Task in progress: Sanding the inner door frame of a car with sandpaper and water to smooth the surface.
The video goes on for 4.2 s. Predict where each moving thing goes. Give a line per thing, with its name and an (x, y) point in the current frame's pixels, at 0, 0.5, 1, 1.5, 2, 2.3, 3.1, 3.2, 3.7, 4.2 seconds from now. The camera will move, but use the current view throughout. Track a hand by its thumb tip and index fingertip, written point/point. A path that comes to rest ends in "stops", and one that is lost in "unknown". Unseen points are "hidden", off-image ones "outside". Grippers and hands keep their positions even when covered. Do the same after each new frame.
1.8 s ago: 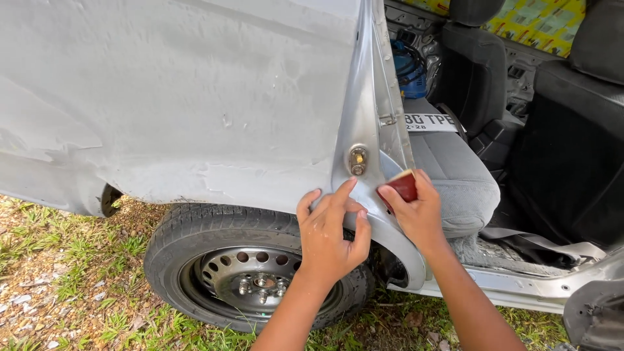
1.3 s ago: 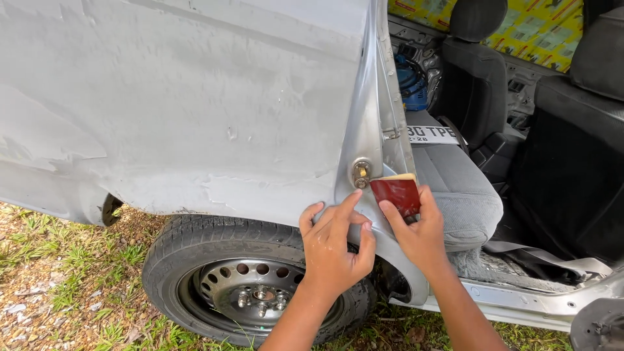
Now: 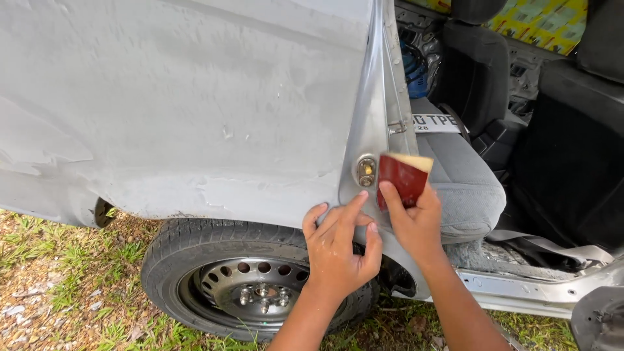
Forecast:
folded red sandpaper: (403, 179) (398, 173) (398, 145) (409, 174) (407, 175) (406, 149) (404, 155) (399, 138) (401, 119) (436, 215)
left hand: (368, 222)/(366, 196) (373, 220)/(369, 195) (379, 176)/(354, 153) (373, 177)/(352, 155) (366, 188)/(357, 162) (370, 182)/(371, 162) (369, 174)/(370, 163) (367, 176)/(366, 161) (362, 180)/(362, 162) (375, 191)/(373, 170)
right hand: (385, 175)/(387, 175) (380, 173)/(382, 172) (385, 157)/(384, 148) (393, 182)/(390, 178) (384, 176)/(388, 169) (384, 161)/(388, 150) (382, 163)/(387, 156) (381, 153)/(389, 146) (378, 136)/(388, 141) (423, 218)/(427, 202)

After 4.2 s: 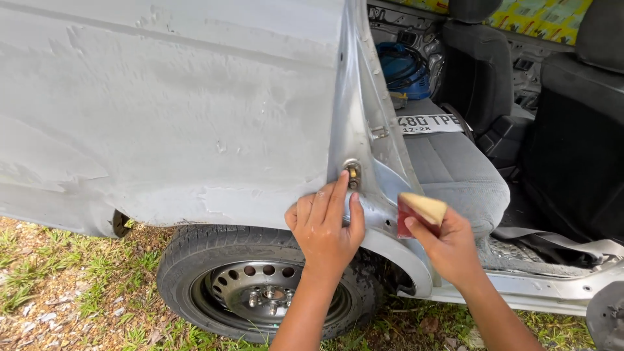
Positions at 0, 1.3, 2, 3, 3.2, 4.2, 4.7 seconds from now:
folded red sandpaper: (418, 214) hidden (411, 132) (346, 113) (349, 54) (364, 76) (371, 81)
left hand: (351, 194)/(347, 175) (395, 271)/(398, 257) (344, 231)/(349, 216) (312, 238)/(315, 204) (313, 245)/(318, 209) (446, 153)/(377, 75) (431, 124)/(368, 62)
right hand: (406, 218)/(410, 202) outside (399, 131)/(418, 117) (308, 162)/(336, 84) (319, 104)/(349, 48) (472, 41)/(368, 61) (402, 109)/(387, 132)

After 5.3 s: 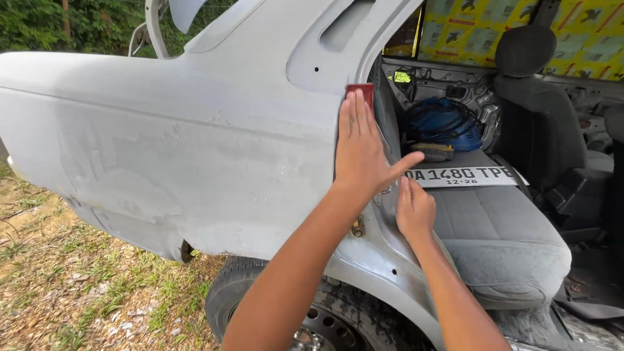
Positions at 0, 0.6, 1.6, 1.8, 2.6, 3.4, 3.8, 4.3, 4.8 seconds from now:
folded red sandpaper: (361, 106) (363, 158) (363, 109) (365, 164) (349, 160) (352, 170) (354, 187) (359, 134) (358, 158)
left hand: (422, 180)/(366, 117) (423, 215)/(367, 148) (427, 185)/(370, 117) (415, 228)/(364, 154) (392, 215)/(351, 142) (395, 232)/(357, 154) (396, 244)/(357, 166) (400, 203)/(357, 132) (407, 229)/(355, 158)

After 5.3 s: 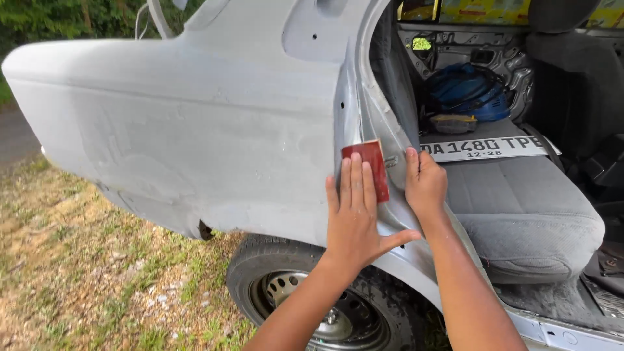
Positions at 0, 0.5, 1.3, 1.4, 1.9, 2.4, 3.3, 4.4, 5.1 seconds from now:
folded red sandpaper: (367, 171) (369, 142) (355, 142) (355, 149) (352, 179) (354, 148) (345, 126) (344, 124) (345, 118)
left hand: (425, 226)/(367, 152) (432, 204)/(370, 133) (407, 212)/(354, 141) (405, 217)/(352, 145) (396, 231)/(351, 157) (402, 212)/(351, 142) (397, 192)/(343, 126) (391, 188)/(343, 124) (391, 186)/(345, 120)

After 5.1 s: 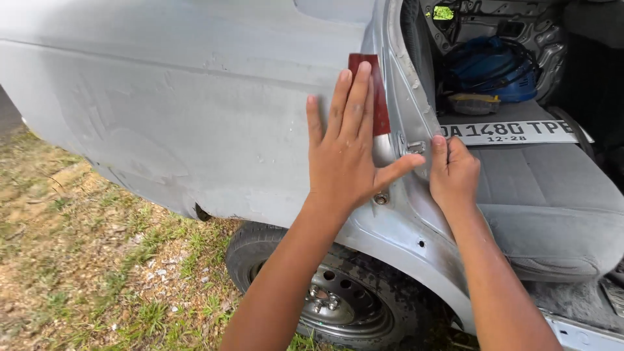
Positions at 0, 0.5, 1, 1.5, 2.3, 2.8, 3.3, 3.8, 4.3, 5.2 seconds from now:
folded red sandpaper: (370, 94) (350, 158) (328, 134) (345, 67) (336, 105) (335, 70) (329, 64) (337, 85) (337, 78) (345, 106)
left hand: (422, 182)/(368, 97) (359, 217)/(348, 157) (283, 117)/(290, 78) (290, 133)/(300, 85) (259, 142)/(275, 87) (256, 143)/(269, 89) (249, 142)/(259, 87) (241, 144)/(252, 90) (239, 146)/(246, 89) (252, 144)/(259, 88)
right hand: (438, 139)/(447, 166) (364, 214)/(368, 149) (299, 173)/(329, 111) (299, 152)/(337, 87) (292, 152)/(335, 85) (295, 129)/(335, 64) (293, 122)/(327, 58) (296, 146)/(327, 85) (305, 142)/(333, 88) (305, 169)/(329, 112)

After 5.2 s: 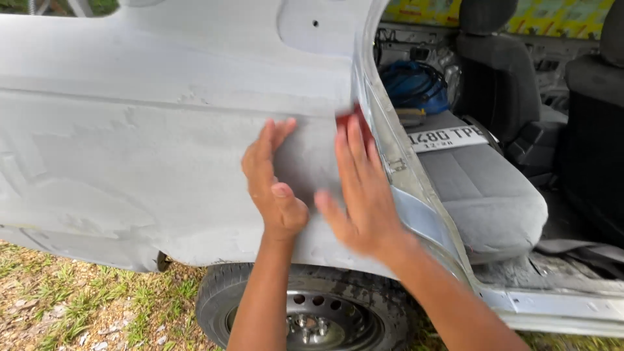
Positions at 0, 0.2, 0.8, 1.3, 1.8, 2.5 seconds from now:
folded red sandpaper: (355, 134) (357, 166) (354, 131) (351, 171) (349, 116) (350, 108)
left hand: (278, 184)/(270, 122) (277, 182)/(267, 117) (272, 189)/(264, 125) stops
right hand: (319, 199)/(338, 140) (321, 222)/(340, 160) (317, 214)/(335, 154) (312, 235)/(329, 170) (310, 213)/(332, 149) (308, 206)/(332, 140)

